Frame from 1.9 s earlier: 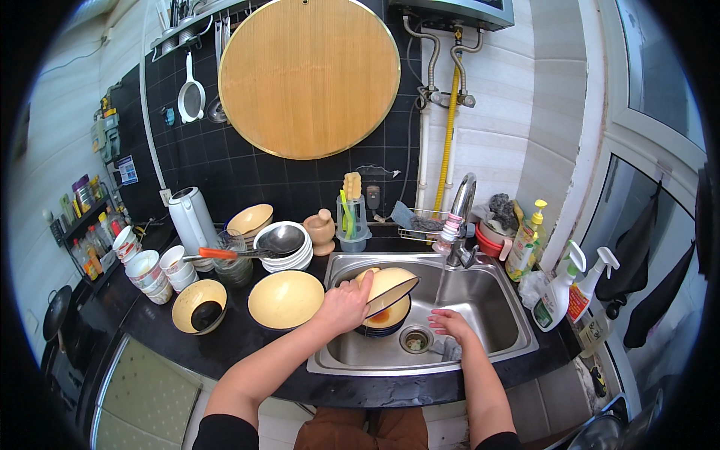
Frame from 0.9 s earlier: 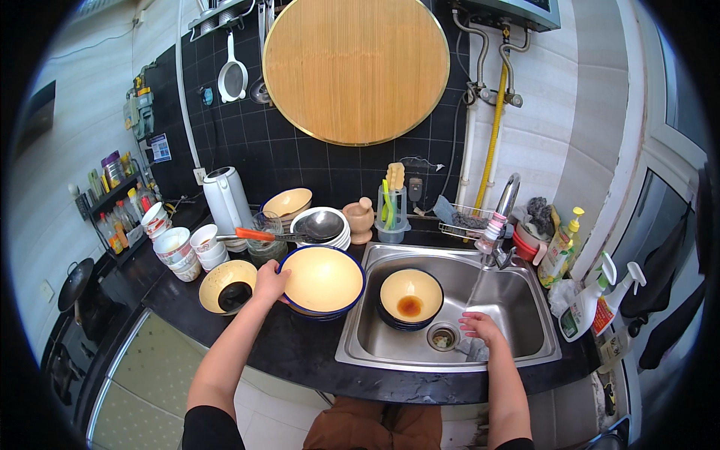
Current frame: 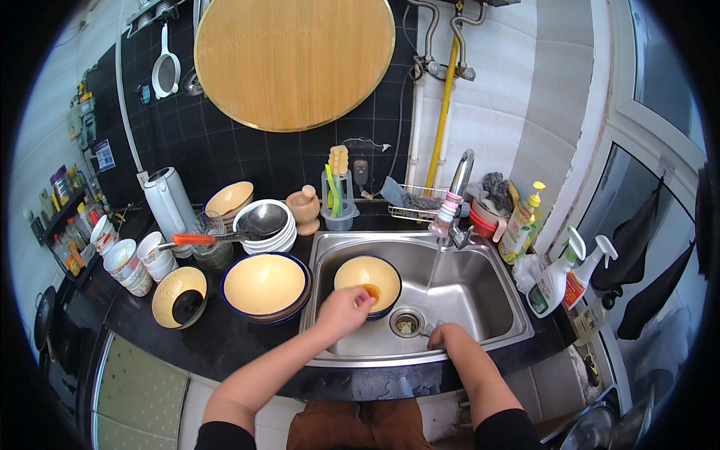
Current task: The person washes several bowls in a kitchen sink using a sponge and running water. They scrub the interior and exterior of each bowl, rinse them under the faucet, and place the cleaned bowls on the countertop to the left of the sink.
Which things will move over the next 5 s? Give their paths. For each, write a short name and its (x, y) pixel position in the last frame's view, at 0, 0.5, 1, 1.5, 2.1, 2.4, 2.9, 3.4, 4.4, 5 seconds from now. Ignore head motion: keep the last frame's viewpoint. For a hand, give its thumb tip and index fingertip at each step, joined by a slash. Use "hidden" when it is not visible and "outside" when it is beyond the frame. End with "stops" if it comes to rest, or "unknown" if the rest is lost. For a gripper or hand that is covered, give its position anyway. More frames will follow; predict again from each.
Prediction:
gray dishcloth: (431, 331) (431, 318) (468, 275) (509, 220) (518, 202) (519, 198) (523, 196) (469, 262) (417, 321) (408, 308)
left hand: (372, 302)/(366, 303) (416, 310)/(412, 313) (457, 255)/(471, 263) (505, 222)/(510, 225) (509, 202)/(509, 204) (513, 199)/(514, 203) (519, 197)/(517, 198) (470, 262)/(474, 265) (351, 301)/(348, 304) (357, 290)/(348, 271)
right hand: (432, 349)/(431, 347) (432, 313)/(440, 315) (464, 268)/(466, 265) (541, 204)/(539, 185) (541, 201)/(534, 182) (539, 198)/(535, 183) (540, 202)/(537, 186) (467, 256)/(462, 248) (418, 310)/(419, 303) (412, 294)/(417, 287)

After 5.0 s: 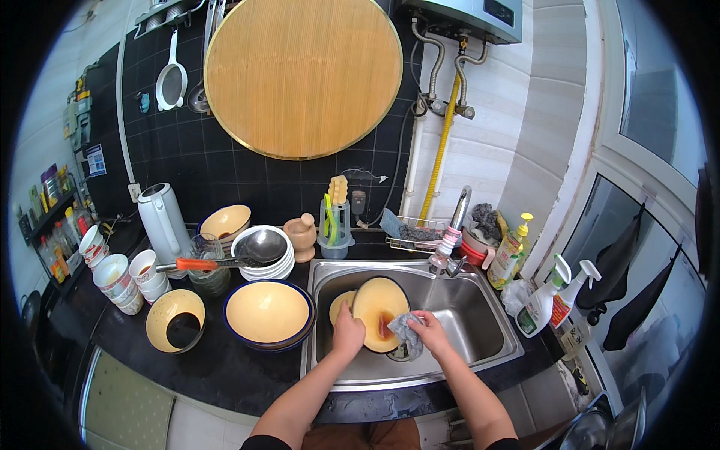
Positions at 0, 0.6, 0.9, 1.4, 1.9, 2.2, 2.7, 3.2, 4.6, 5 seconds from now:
gray dishcloth: (406, 333) (374, 297) (392, 289) (373, 318) (384, 321) (369, 321) (421, 299) (413, 299) (399, 291) (406, 293)
left hand: (356, 317)/(347, 298) (365, 332)/(365, 316) (367, 332)/(369, 318) (365, 333)/(368, 321) (359, 329)/(359, 315) (344, 314)/(353, 317) (342, 307)/(358, 314) (331, 305)/(344, 308) (339, 306)/(350, 312) (343, 306)/(353, 311)
right hand: (409, 320)/(412, 313) (380, 315)/(371, 307) (389, 316)/(383, 302) (381, 325)/(377, 321) (391, 325)/(386, 321) (363, 347)/(369, 325) (406, 294)/(407, 300) (408, 301)/(411, 298) (400, 291)/(402, 287) (406, 293)/(405, 290)

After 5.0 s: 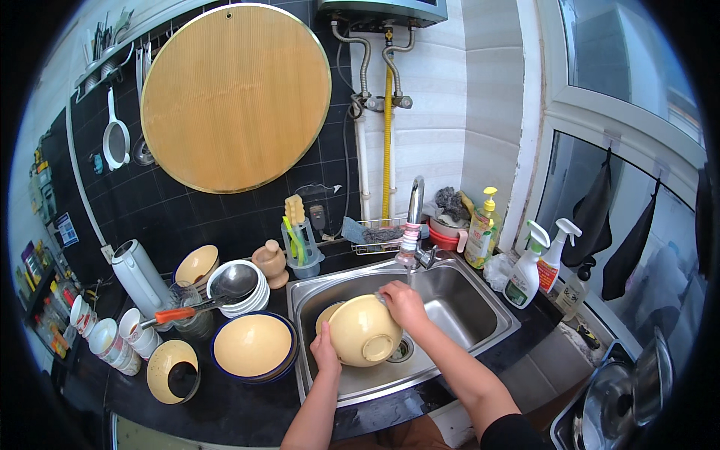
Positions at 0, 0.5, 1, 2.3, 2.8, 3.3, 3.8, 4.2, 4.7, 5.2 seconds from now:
cream bowl with dark rim: (364, 331) (360, 336) (350, 319) (356, 321) (370, 329) (386, 321) (439, 312) (425, 327) (421, 335) (421, 335)
gray dishcloth: (384, 296) (356, 312) (360, 353) (367, 339) (397, 315) (390, 352) (440, 328) (448, 314) (441, 318) (439, 323)
left hand: (326, 323)/(337, 326) (324, 324)/(336, 325) (312, 328)/(326, 323) (316, 333)/(330, 325) (321, 330)/(338, 324) (363, 328)/(366, 327) (426, 343)/(419, 341) (415, 361)/(411, 359) (383, 348)/(375, 343) (330, 352)/(313, 348)
right hand: (384, 297)/(382, 294) (363, 315)/(360, 312) (371, 369)/(365, 365) (376, 335)/(373, 326) (403, 303)/(402, 297) (401, 321)/(388, 328) (437, 323)/(440, 320) (452, 310)/(454, 303) (443, 313)/(445, 305) (438, 318)/(439, 310)

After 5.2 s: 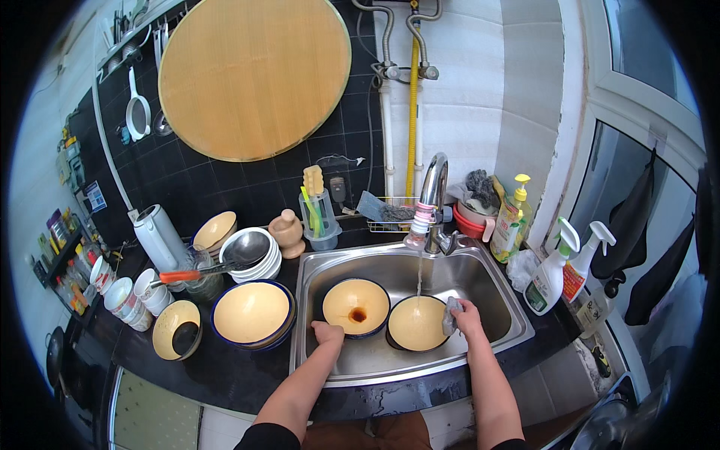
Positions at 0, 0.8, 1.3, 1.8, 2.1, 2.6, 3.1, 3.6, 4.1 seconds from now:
cream bowl with blue rim: (356, 307) (353, 313) (368, 304) (383, 303) (378, 302) (384, 307) (393, 314) (396, 315) (380, 307)
gray dishcloth: (452, 315) (398, 322) (370, 314) (379, 291) (382, 304) (384, 294) (362, 300) (377, 301) (371, 331)
left hand: (337, 329)/(321, 323) (338, 325)/(331, 324) (340, 319)/(333, 301) (359, 328)/(354, 308) (354, 327)/(350, 307) (357, 329)/(355, 306) (360, 334)/(364, 314) (362, 337)/(364, 313) (354, 328)/(347, 303)
right hand: (452, 309)/(455, 301) (395, 322)/(393, 307) (369, 319)/(370, 302) (382, 303)/(376, 293) (386, 313)/(379, 306) (387, 320)/(378, 307) (369, 317)/(362, 307) (363, 309)/(359, 303) (381, 346)/(374, 334)

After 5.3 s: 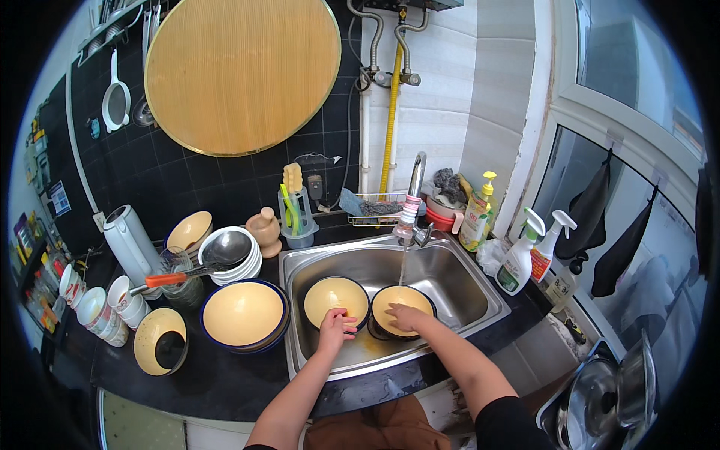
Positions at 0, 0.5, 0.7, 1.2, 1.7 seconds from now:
cream bowl with blue rim: (403, 310) (403, 310) (403, 313) (398, 308) (376, 301)
gray dishcloth: hidden (444, 335) (446, 331) (423, 306) (386, 310)
left hand: (341, 314)/(346, 311) (374, 326)/(370, 331) (385, 328)/(381, 335) (380, 321)/(379, 319) (350, 318)/(351, 311)
right hand: (390, 323)/(385, 310) (443, 338)/(443, 336) (443, 326)/(445, 318) (423, 324)/(416, 318) (382, 328)/(378, 323)

